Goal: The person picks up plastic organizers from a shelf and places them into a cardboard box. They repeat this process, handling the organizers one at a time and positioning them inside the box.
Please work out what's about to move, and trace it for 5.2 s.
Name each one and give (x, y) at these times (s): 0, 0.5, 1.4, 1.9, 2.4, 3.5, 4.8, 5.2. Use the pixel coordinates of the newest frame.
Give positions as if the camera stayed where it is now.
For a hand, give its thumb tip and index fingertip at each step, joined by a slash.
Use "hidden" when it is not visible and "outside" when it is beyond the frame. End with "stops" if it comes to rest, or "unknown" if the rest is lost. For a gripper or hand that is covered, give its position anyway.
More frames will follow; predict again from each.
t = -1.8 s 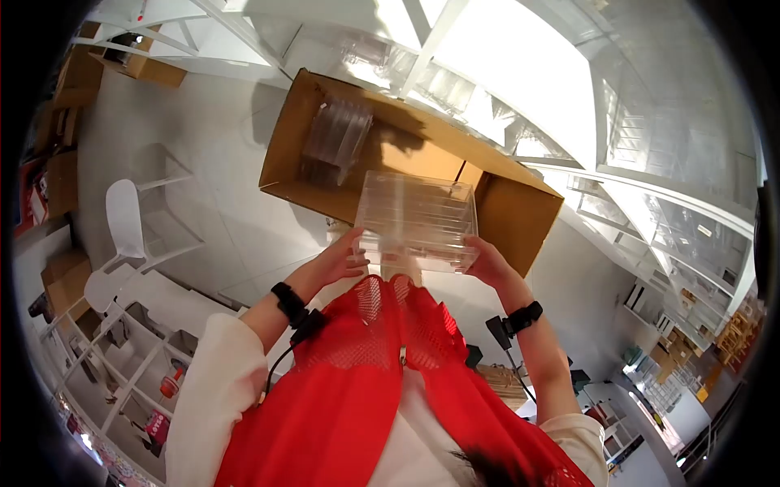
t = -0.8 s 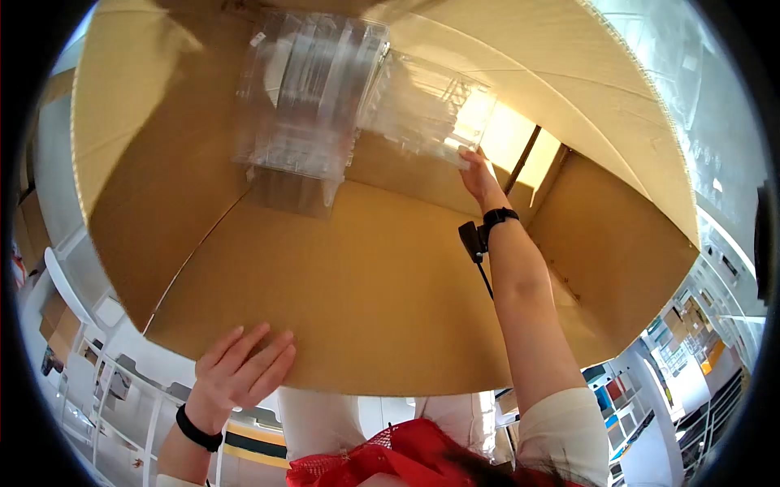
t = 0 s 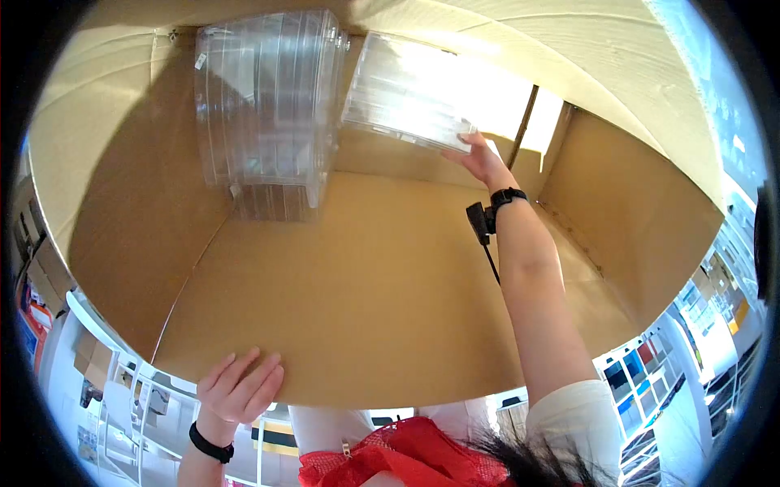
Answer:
clear plastic organizer: (412, 95) (429, 103) (377, 89) (381, 91) (393, 99) stops
left hand: (270, 378)/(274, 374) (272, 380)/(275, 376) (272, 379)/(274, 374) (271, 375)/(279, 371) (296, 411)/(283, 382) unknown
right hand: (465, 138)/(460, 121) (415, 144)/(407, 150) (391, 128)/(400, 140) (414, 98)/(435, 79) (673, 383)/(706, 321) (681, 420)/(693, 405) unknown

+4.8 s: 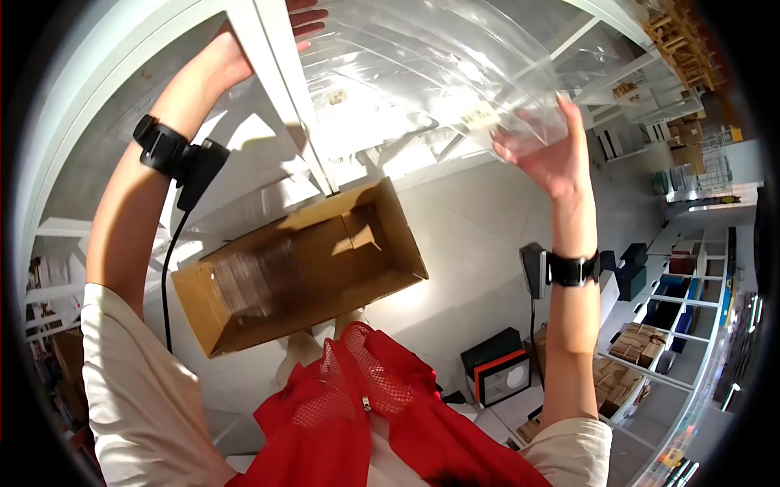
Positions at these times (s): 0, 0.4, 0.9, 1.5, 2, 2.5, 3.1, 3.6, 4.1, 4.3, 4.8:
clear plastic organizer: (433, 67) (451, 214) (318, 318) (275, 270) (276, 268) (275, 264) (273, 266) (277, 264) (277, 264) (277, 264) hidden
left hand: (280, 2)/(310, 9) (284, 222)/(307, 214) (260, 309)/(284, 312) (241, 358)/(239, 342) (234, 347)/(234, 341) (233, 344)/(234, 339) (234, 344)/(234, 340) (210, 344)/(210, 334) (251, 395)/(253, 394) (293, 385)/(295, 384) (376, 268)/(384, 249)
right hand: (561, 101)/(525, 107) (539, 265)/(515, 226) (365, 297)/(364, 310) (275, 275)/(274, 278) (271, 292)/(281, 291) (285, 281)/(298, 285) (273, 266)/(288, 251) (341, 270)/(348, 263) (487, 413)/(477, 415) (510, 414)/(501, 414) (563, 301)/(551, 292)

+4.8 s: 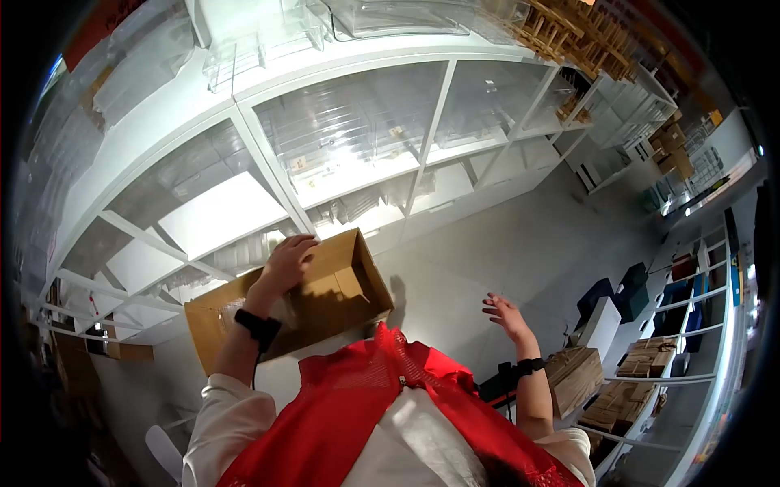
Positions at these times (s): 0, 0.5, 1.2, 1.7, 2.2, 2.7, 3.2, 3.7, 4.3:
clear plastic organizer: hidden (340, 136) (340, 136) (340, 136) (335, 148) (339, 143) (341, 153) (321, 257) (264, 340)
left hand: (310, 257)/(315, 245) (355, 139)/(357, 111) (346, 122)/(344, 101) (342, 151)/(344, 128) (343, 164)/(331, 140) (333, 147)/(325, 155) (375, 145)/(355, 160) (321, 323)/(305, 299) (254, 374)/(270, 373)
right hand: (497, 299)/(491, 296) (518, 260)/(510, 263) (473, 173)/(465, 178) (387, 138)/(381, 152) (344, 130)/(347, 147) (348, 104)/(343, 120) (405, 147)/(390, 151) (378, 337)/(362, 320) (274, 324)/(280, 334)

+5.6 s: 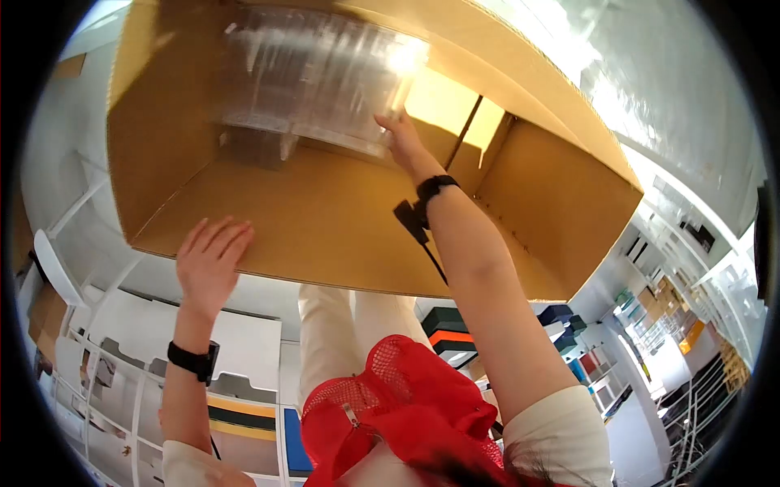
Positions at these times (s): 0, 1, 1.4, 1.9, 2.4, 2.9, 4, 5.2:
left hand: (232, 252)/(244, 234) (224, 263)/(237, 237) (253, 280)/(253, 249) (165, 411)/(151, 387) outside unknown
right hand: (376, 116)/(393, 106) (468, 193)/(458, 163) (473, 280)/(463, 249) (508, 405)/(511, 399) (484, 410)/(480, 403) (547, 384)/(549, 375) (749, 293)/(738, 261) unknown

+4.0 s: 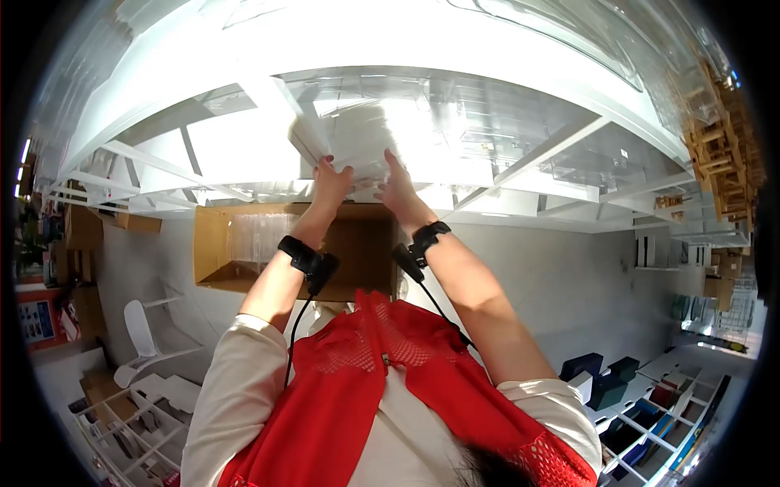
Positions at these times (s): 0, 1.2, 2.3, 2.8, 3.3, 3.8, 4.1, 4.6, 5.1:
clear plastic organizer: (356, 140) (340, 150) (352, 131) (296, 285) (234, 336) (152, 329) (137, 316) (179, 270) (233, 247)
left hand: (347, 166)/(330, 157) (326, 144)/(346, 155) (258, 196)/(282, 201) (241, 259)/(264, 256) (233, 318)/(255, 312) (167, 332)/(153, 286) (146, 313)/(142, 277) (186, 292)/(186, 274) (222, 291)/(224, 284)
right hand: (389, 156)/(387, 162) (372, 109)/(395, 146) (375, 134)/(432, 126) (361, 300)/(399, 285) (296, 324)/(312, 315) (213, 323)/(206, 261) (181, 318)/(181, 269) (219, 281)/(209, 248) (252, 277)/(247, 255)

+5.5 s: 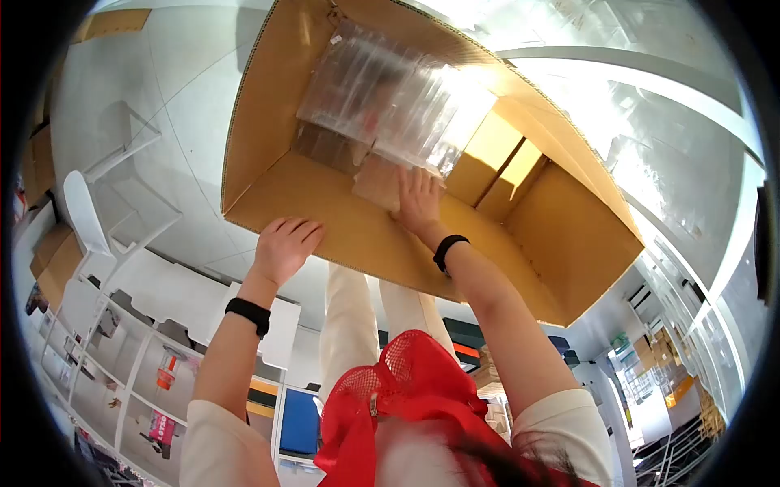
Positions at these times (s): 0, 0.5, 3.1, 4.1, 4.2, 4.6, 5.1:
clear plastic organizer: (417, 136) (427, 125) (435, 116) stops
left hand: (311, 237)/(319, 230) (311, 235)/(322, 229) (456, 387)/(447, 382) (704, 425)/(708, 412) (694, 426)/(703, 415) (707, 395)/(723, 391) (705, 397)/(720, 392)
right hand: (393, 212)/(400, 167) (397, 189)/(379, 178) (486, 446)/(483, 441) (639, 436)/(644, 425) (656, 427)/(662, 416) (712, 389)/(716, 383) (715, 381)/(717, 377)

